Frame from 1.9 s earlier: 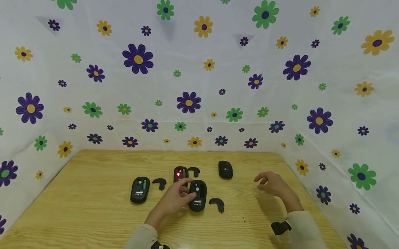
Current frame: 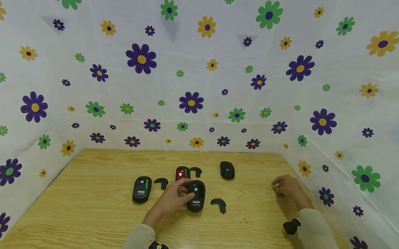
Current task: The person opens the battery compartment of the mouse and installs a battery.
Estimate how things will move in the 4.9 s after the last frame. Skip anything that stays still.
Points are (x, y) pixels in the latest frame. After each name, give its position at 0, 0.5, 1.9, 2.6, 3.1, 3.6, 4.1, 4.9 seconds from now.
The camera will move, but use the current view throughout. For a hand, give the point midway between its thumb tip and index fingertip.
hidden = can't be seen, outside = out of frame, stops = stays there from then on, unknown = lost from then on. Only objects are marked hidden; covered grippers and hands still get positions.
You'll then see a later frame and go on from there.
green battery: (276, 190) (273, 190) (231, 186) (220, 185) (216, 186) (212, 187) (209, 189) (205, 192)
right hand: (274, 185) (268, 185) (230, 180) (219, 180) (214, 179) (211, 182) (207, 183) (205, 184)

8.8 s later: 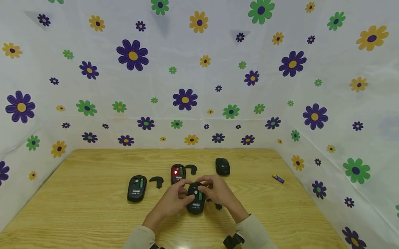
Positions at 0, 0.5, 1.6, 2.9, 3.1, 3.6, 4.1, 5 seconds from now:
left hand: (196, 187) (196, 188) (195, 190) (193, 189) (192, 189) (192, 188) (193, 173) (217, 161)
right hand: (198, 183) (198, 184) (197, 186) (195, 187) (196, 187) (196, 187) (203, 179) (226, 163)

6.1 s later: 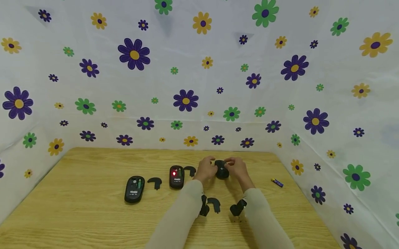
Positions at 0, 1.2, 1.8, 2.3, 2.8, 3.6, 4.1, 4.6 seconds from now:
black wireless mouse: (221, 169) (218, 166) (216, 167) (213, 168) (210, 170) (205, 177) stops
left hand: (217, 161) (216, 160) (215, 162) (212, 164) (209, 166) (202, 172) stops
right hand: (226, 162) (223, 162) (221, 163) (220, 162) (218, 163) (214, 167) (212, 169) (209, 170)

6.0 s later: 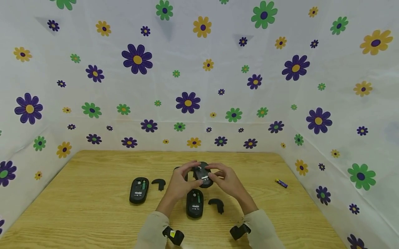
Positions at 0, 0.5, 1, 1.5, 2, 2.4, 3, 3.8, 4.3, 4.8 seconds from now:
black wireless mouse: (203, 175) (204, 176) (206, 177) (204, 181) (204, 183) (203, 183) (204, 183) (203, 184) (200, 179) (196, 177)
black battery cover: (202, 165) (205, 166) (208, 167) (206, 171) (206, 173) (205, 172) (207, 169) (215, 165) (226, 167) (233, 171)
right hand: (208, 169) (209, 168) (210, 167) (207, 172) (206, 174) (206, 173) (208, 170) (216, 164) (227, 166) (233, 170)

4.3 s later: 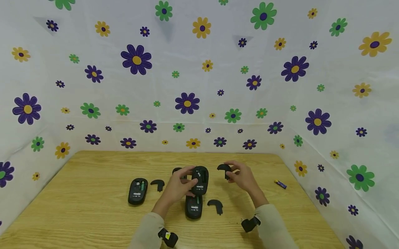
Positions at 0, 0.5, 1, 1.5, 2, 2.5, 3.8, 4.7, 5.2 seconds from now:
black battery cover: (225, 168) (232, 172) (234, 174) (237, 175) stops
right hand: (226, 167) (232, 171) (234, 173) (237, 173) (238, 174) (238, 174) (273, 177) (277, 181) (273, 178)

